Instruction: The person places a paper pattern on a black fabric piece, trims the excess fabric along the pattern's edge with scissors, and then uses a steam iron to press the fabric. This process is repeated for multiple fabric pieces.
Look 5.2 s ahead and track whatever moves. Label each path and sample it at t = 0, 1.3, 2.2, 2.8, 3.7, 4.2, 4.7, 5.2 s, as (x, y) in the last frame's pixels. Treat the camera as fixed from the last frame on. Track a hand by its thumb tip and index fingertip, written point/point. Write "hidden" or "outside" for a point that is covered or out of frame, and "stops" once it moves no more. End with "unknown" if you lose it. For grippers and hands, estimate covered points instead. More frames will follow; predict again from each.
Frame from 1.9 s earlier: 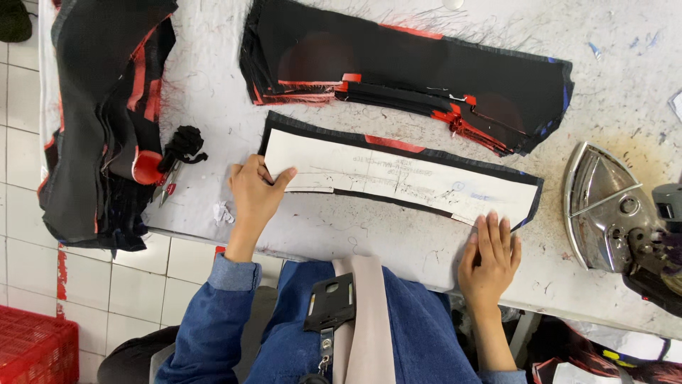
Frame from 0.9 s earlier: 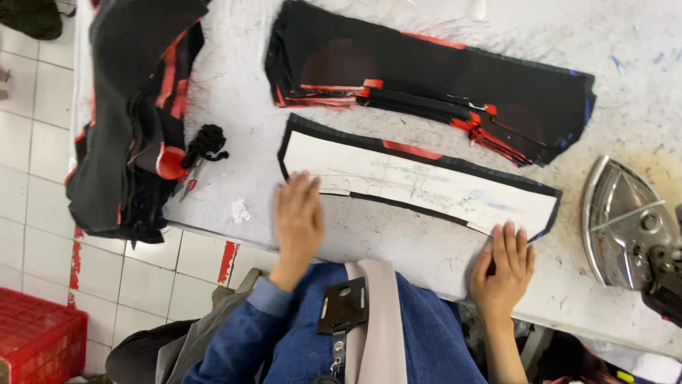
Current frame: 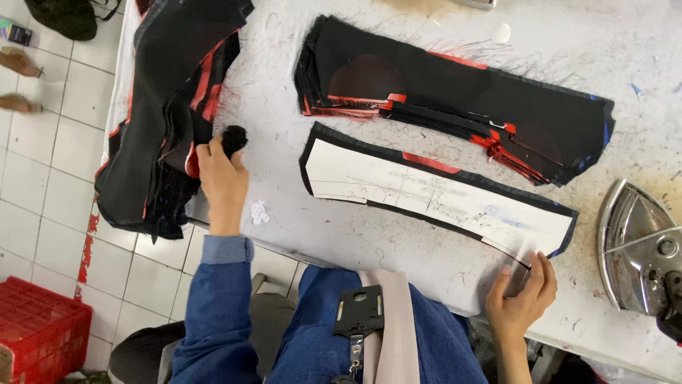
white paper pattern: (435, 194) (432, 192) (433, 191) (433, 190) (432, 190) (435, 189) (433, 189) (455, 197)
black fabric piece with red marks: (439, 172) (444, 175) (443, 174) (443, 173) (443, 173) (445, 172) (443, 172) (458, 175)
red-handled thread snips: (216, 165) (498, 269) (482, 254) (483, 251) (486, 252) (486, 251) (484, 251) (385, 234)
left hand: (236, 154)/(220, 138) (485, 229)/(494, 237) (485, 228)/(503, 236) (486, 228)/(504, 237) (485, 227)/(502, 236) (487, 228)/(505, 235) (483, 226)/(502, 236) (387, 194)/(411, 182)
right hand: (511, 269)/(533, 255) (503, 276)/(490, 269) (495, 248)/(475, 258) (494, 246)/(477, 258) (496, 245)/(480, 259) (497, 244)/(482, 259) (494, 246)/(478, 261) (391, 231)/(377, 243)

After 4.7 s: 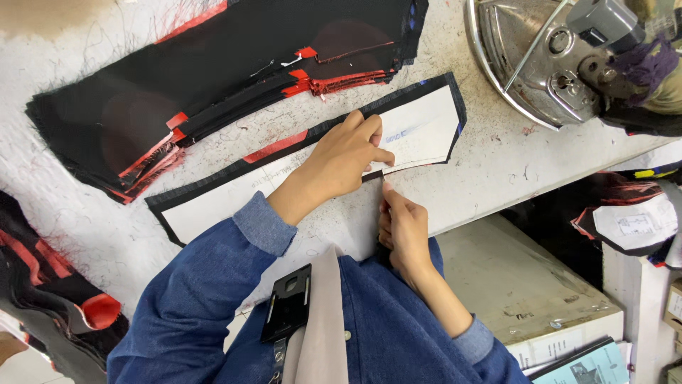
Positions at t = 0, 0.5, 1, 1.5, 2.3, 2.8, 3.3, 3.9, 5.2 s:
white paper pattern: (296, 171) (320, 162) (313, 169) (313, 168) (315, 168) (305, 171) (297, 175) (295, 179) (291, 181)
black fabric piece with red marks: (288, 150) (296, 144) (281, 151) (279, 152) (286, 152) (289, 150) (282, 154) (282, 154) (272, 164)
red-handled thread snips: (385, 189) (297, 236) (266, 236) (267, 236) (261, 254) stops
metal steam iron with hose: (565, 66) (565, 66) (565, 66) (565, 66) (565, 66) (565, 66) (565, 66) (565, 66) (454, 167)
left hand: (365, 167)/(389, 163) (253, 220)/(263, 191) (244, 226)/(257, 191) (244, 224)/(257, 188) (243, 224)/(259, 193) (349, 222)/(342, 221) (362, 179)/(355, 180) (361, 175)/(352, 172) (345, 207)/(311, 183)
right hand: (385, 183)/(379, 209) (294, 236)/(292, 256) (264, 237)/(264, 262) (262, 235)/(262, 259) (261, 278)/(258, 249) (380, 183)/(377, 178) (380, 177)/(375, 174) (382, 161)/(382, 158) (388, 225)/(419, 199)

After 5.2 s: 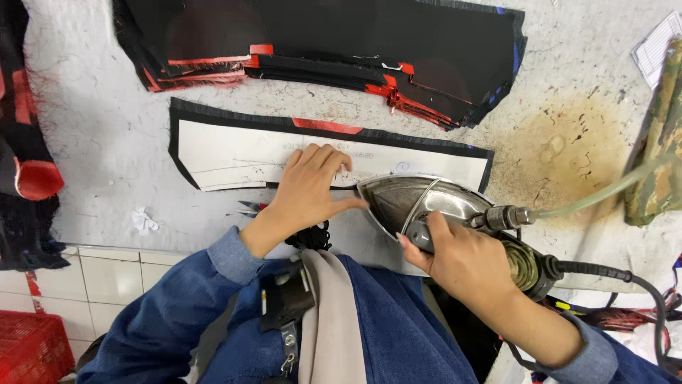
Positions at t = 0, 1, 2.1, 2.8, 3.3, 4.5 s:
white paper pattern: (332, 159) (324, 160) (324, 161) (322, 159) (315, 157) (315, 158)
black fabric piece with red marks: (332, 134) (327, 136) (325, 136) (324, 134) (316, 135) (316, 134)
metal steam iron with hose: (453, 224) (428, 221) (402, 218) (448, 193) (374, 207) (430, 187)
left hand: (369, 207)/(346, 170) (343, 164)/(338, 160) (315, 167)/(312, 154) (305, 179)/(285, 167) (267, 162)/(263, 158) (283, 178)/(270, 179)
right hand: (400, 241)/(437, 233) (373, 248)/(419, 241) (347, 246)/(380, 229) (418, 201)/(448, 192) (327, 237)/(360, 219) (327, 248)/(292, 232)

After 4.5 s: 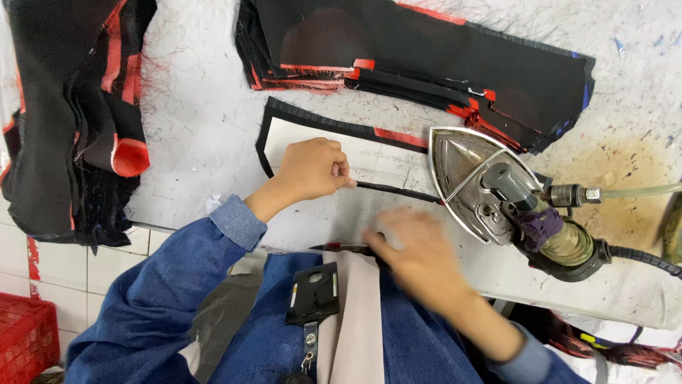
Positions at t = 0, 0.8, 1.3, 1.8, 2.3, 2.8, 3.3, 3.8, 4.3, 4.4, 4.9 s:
white paper pattern: (396, 166) (388, 169) (386, 158) (393, 161) (404, 171) (406, 171) (468, 121) (445, 236) stops
black fabric piece with red marks: (401, 144) (395, 146) (392, 145) (398, 149) (407, 147) (415, 149) (400, 167) (406, 169) (455, 52) (450, 44) (433, 49)
black fabric piece with red marks: (51, 69) (51, 69) (51, 69) (51, 69) (51, 69) (51, 69) (51, 69) (51, 69) (51, 69) (51, 69) (14, 45)
metal steam iron with hose: (509, 203) (426, 233) (397, 202) (449, 210) (674, 241) outside stops
left hand: (354, 182)/(341, 182) (343, 181)/(335, 170) (252, 152)/(246, 143) (344, 192)/(318, 166) (311, 170)/(310, 158) (281, 182)/(273, 152) (278, 185)/(284, 155) (303, 156)/(276, 155) (288, 10)/(282, 24) outside/(291, 10) (38, 93)/(23, 81)
right hand: (396, 252)/(367, 232) (373, 259)/(404, 241) (345, 222)/(374, 205) (404, 223)/(433, 208) (675, 208)/outside (453, 180)/(476, 157) (556, 197)/(547, 186) (538, 222)/(553, 212) (622, 97)/(629, 95) (590, 76)/(595, 85) (615, 138)/(622, 130)

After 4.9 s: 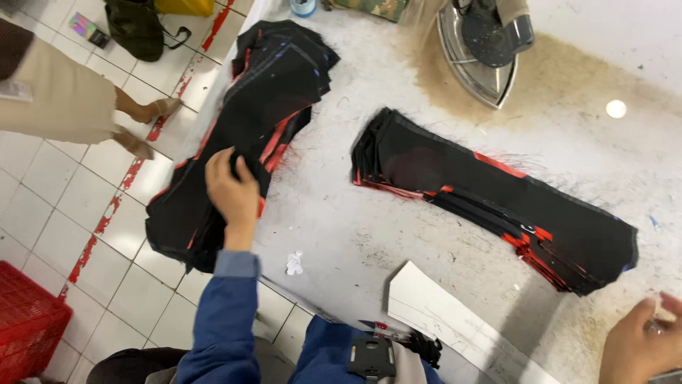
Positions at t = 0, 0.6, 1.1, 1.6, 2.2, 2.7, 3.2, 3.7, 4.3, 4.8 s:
black fabric piece with red marks: (237, 130) (245, 128) (253, 122) (252, 122) (246, 120) (217, 106) (172, 149) (524, 363) (511, 315) (536, 311)
left hand: (237, 158)/(233, 150) (212, 172)/(217, 168) (209, 172)/(211, 172) (209, 175)/(207, 166) (190, 160)/(190, 161) (114, 118)/(129, 128) (40, 141)/(60, 132) (431, 352)/(460, 341) (367, 232)/(362, 226) (372, 228)/(373, 224)
right hand: (656, 302)/(662, 296) (565, 315)/(563, 305) (547, 316)/(542, 308) (536, 317)/(531, 306) (510, 309)/(506, 299) (444, 290)/(437, 280) (463, 301)/(453, 295) (528, 318)/(530, 316) (578, 368)/(578, 367) (617, 361)/(604, 365)

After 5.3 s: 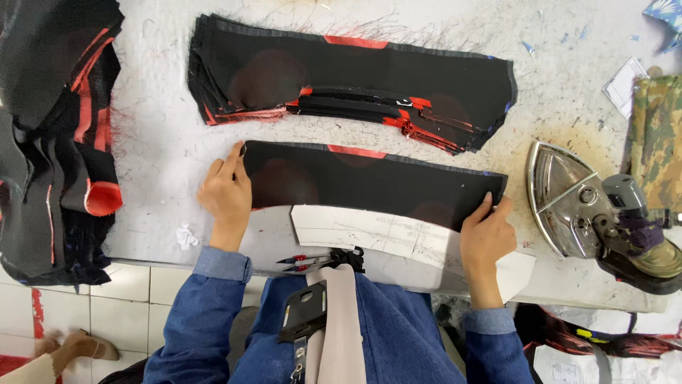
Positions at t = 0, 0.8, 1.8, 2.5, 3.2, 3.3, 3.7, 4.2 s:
white paper pattern: (410, 239) (414, 241) (369, 182) stops
black fabric piece with red marks: (368, 183) (364, 166) stops
left hand: (234, 156)/(241, 145) (308, 226)/(289, 219) (251, 186)/(238, 191) (251, 187)/(238, 191) (250, 187)/(238, 192) (249, 187)/(236, 190) (264, 204)/(274, 186) (291, 208)/(310, 182)
right hand: (491, 196)/(497, 205) (497, 264)/(539, 276) (490, 197)/(498, 200) (486, 200)/(495, 200) (441, 225)/(446, 209) (445, 224)/(446, 208) (446, 226)/(445, 209) (444, 233)/(453, 211)

